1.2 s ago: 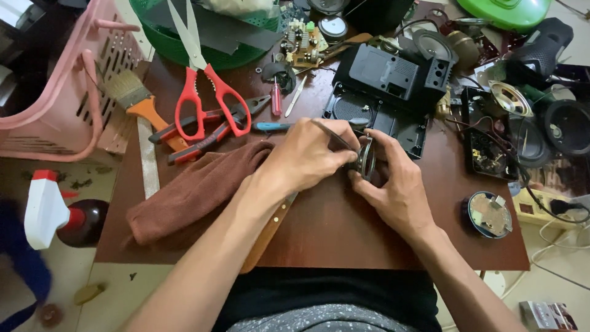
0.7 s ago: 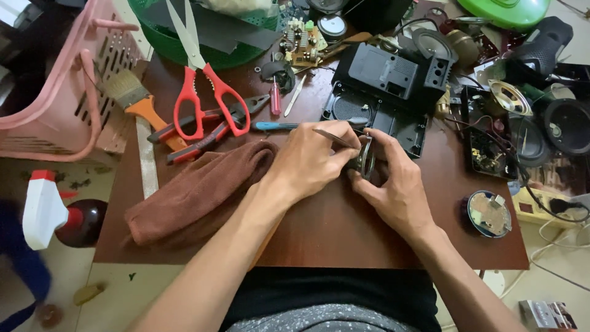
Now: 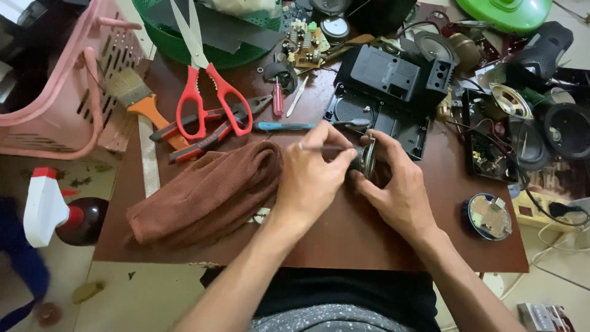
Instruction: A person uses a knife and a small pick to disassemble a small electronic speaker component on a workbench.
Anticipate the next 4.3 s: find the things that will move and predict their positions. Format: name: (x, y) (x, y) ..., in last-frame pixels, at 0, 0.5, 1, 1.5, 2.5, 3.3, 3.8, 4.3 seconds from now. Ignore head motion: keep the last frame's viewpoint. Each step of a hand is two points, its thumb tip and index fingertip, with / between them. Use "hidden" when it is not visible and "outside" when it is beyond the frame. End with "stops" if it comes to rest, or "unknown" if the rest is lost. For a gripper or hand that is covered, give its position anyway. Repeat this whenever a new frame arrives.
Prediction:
thin metal pick: (327, 148) (316, 154) (342, 173) (348, 187) (353, 187) (324, 178) (350, 187) (342, 185)
left hand: (352, 152)/(347, 147) (344, 163)/(337, 155) (355, 162)/(351, 162) (362, 172)/(359, 173) (367, 167)/(367, 163) (349, 155)/(341, 165) (360, 166)/(357, 171) (356, 166)/(349, 173)

